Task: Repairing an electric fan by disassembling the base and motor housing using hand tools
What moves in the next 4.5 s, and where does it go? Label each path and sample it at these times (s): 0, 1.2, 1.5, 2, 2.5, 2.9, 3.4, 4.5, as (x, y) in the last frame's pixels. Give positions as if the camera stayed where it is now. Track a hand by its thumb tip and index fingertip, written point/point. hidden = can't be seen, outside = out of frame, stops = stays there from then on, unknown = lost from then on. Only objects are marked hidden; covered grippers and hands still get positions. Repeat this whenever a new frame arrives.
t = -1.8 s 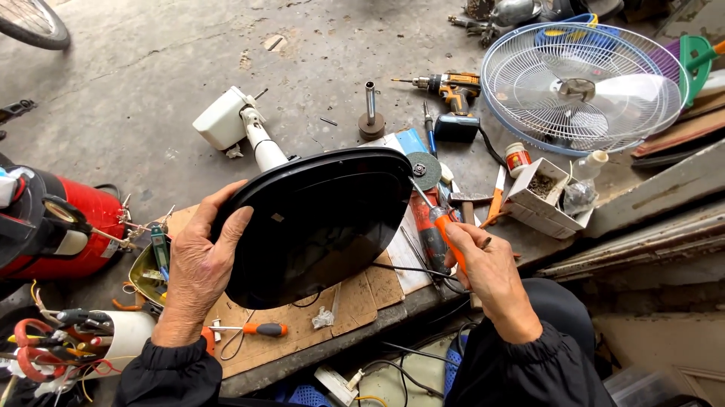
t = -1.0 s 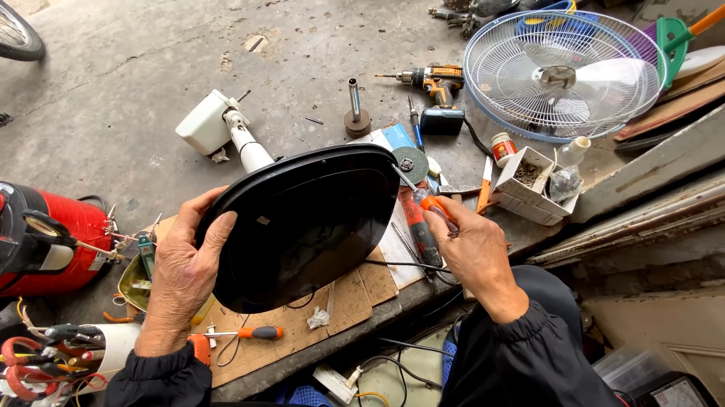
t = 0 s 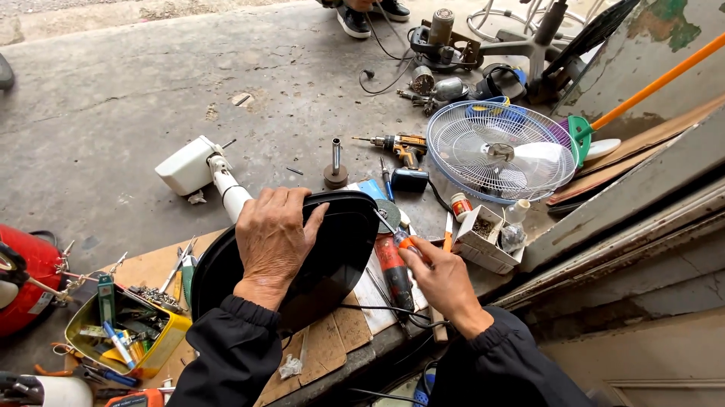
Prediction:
right hand: (396, 255)/(402, 239) (400, 258)/(405, 234) (410, 245)/(407, 234) (405, 254)/(406, 227) (407, 256)/(400, 227) (399, 254)/(401, 231) (400, 246)/(403, 233) (404, 255)/(398, 228)

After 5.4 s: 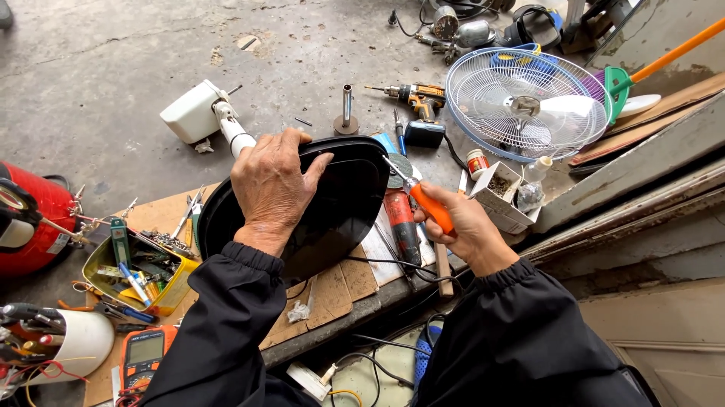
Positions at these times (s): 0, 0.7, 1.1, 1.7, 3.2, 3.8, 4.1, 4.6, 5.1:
white Senko pedestal fan body: (292, 203) (293, 201) (292, 205) (298, 197) (288, 197) (303, 205) (300, 207) (288, 207) (268, 199)
screwdriver with translucent orange handle: (423, 198) (413, 187) (410, 187) (414, 190) (419, 194) (496, 188) (431, 227) (377, 239) (377, 239)
left hand: (328, 157)/(304, 143) (334, 154)/(312, 141) (332, 156)/(311, 142) (347, 157)/(333, 137) (369, 154)/(361, 146) (303, 180)/(282, 141) (261, 210)/(227, 181) (232, 229)/(224, 206) (257, 209)/(234, 187)
right hand: (423, 183)/(416, 192) (421, 209)/(405, 177) (415, 206)/(412, 174) (410, 188)/(417, 179) (415, 180)/(407, 178) (489, 177)/(477, 175) (422, 222)/(419, 215) (398, 237)/(399, 206) (303, 155)/(304, 128)

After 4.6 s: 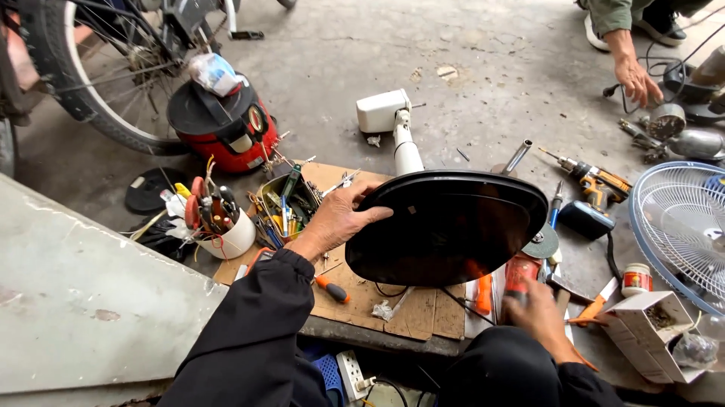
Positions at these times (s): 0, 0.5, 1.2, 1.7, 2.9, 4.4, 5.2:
white Senko pedestal fan body: (439, 217) (425, 203) (424, 205) (427, 209) (426, 217) (435, 217) (438, 213)
left hand: (389, 212)/(390, 191) (412, 207)/(403, 181) (413, 210)/(401, 184) (350, 242)/(367, 232) (352, 237)/(359, 235) (357, 219)/(351, 202) (358, 229)/(355, 212)
right hand: (504, 300)/(520, 271) (478, 182)/(489, 161) (483, 184)/(489, 163) (490, 193)/(492, 166) (481, 197)/(494, 170) stops

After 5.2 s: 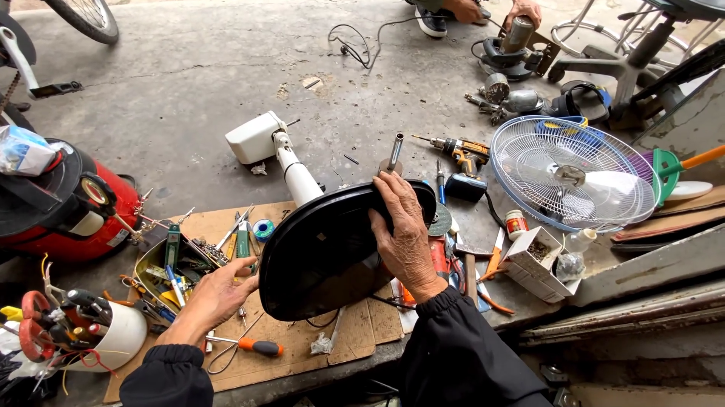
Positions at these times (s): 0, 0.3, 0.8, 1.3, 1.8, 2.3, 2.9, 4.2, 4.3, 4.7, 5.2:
white Senko pedestal fan body: (338, 237) (337, 239) (337, 239) (335, 239) (337, 240) (329, 233) (322, 221) (344, 227) (345, 226) (327, 232) (330, 212)
left hand: (265, 278)/(256, 259) (263, 281)/(259, 261) (264, 281)/(259, 265) (266, 282)/(262, 269) (267, 279)/(262, 270) (230, 214)/(247, 229) (285, 158)/(276, 174) (291, 74)/(286, 77) (294, 65)/(286, 73) (316, 106)/(308, 116) (335, 110)/(322, 104)
right hand: (371, 212)/(375, 181) (370, 211)/(374, 179) (371, 212)/(375, 180) (370, 211)/(374, 179) (374, 213)/(375, 179) (382, 195)/(388, 170) (389, 183)/(395, 166) (464, 295)/(495, 274) (455, 301)/(483, 288) (379, 331)/(385, 330) (360, 289)/(368, 301)

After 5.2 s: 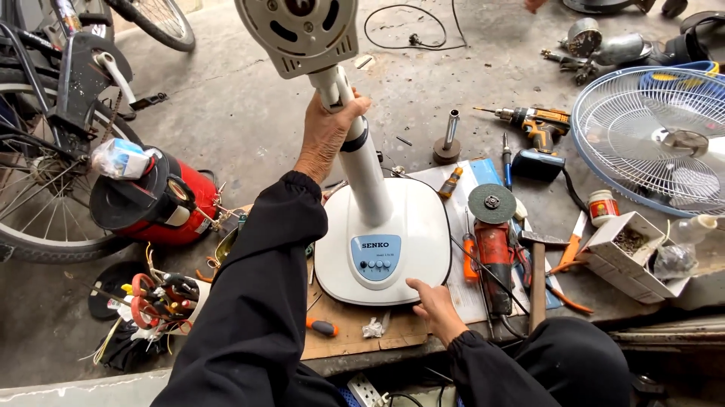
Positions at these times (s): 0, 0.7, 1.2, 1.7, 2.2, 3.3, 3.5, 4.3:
white Senko pedestal fan body: (374, 203) (354, 172) (355, 161) (341, 158) (344, 167) (347, 175) stops
black power cord: (489, 275) (489, 275) (489, 275) (489, 275) (489, 275) (489, 275) (489, 275) (456, 247)
left hand: (367, 102)/(355, 97) (341, 76)/(322, 62) (336, 69)/(323, 59) (359, 145)/(327, 146) (374, 187)/(349, 174) (306, 305)/(314, 321) (328, 342)/(317, 325) (368, 329)/(368, 331)
right hand: (409, 278)/(419, 289) (399, 226)/(419, 239) (389, 228)/(401, 238) (389, 228)/(411, 241) (391, 237)/(415, 239) (422, 254)/(423, 246) (424, 263)/(423, 267) (445, 262)/(448, 255)

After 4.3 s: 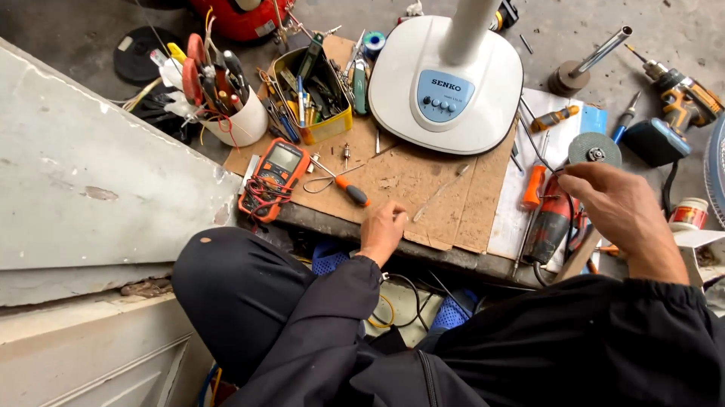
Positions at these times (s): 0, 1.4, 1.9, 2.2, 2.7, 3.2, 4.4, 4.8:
screwdriver with translucent orange handle: (536, 180) (536, 180) (536, 180) (536, 180) (522, 193) (400, 117) (208, 60) (202, 49)
black power cord: (558, 175) (574, 204) (561, 200) (551, 164) stops
left hand: (403, 215)/(402, 217) (434, 212)/(438, 205) (419, 219)/(426, 211) (421, 226)/(425, 207) (432, 226)/(432, 203) (417, 126)/(414, 94) (231, 72)/(203, 50) (228, 57)/(196, 40)
right hand: (565, 180)/(561, 177) (628, 220)/(623, 226) (560, 256)/(568, 251) (548, 208)/(555, 197) (507, 201)/(513, 192) (454, 119)/(453, 67) (439, 126)/(445, 95) (438, 131)/(443, 99)

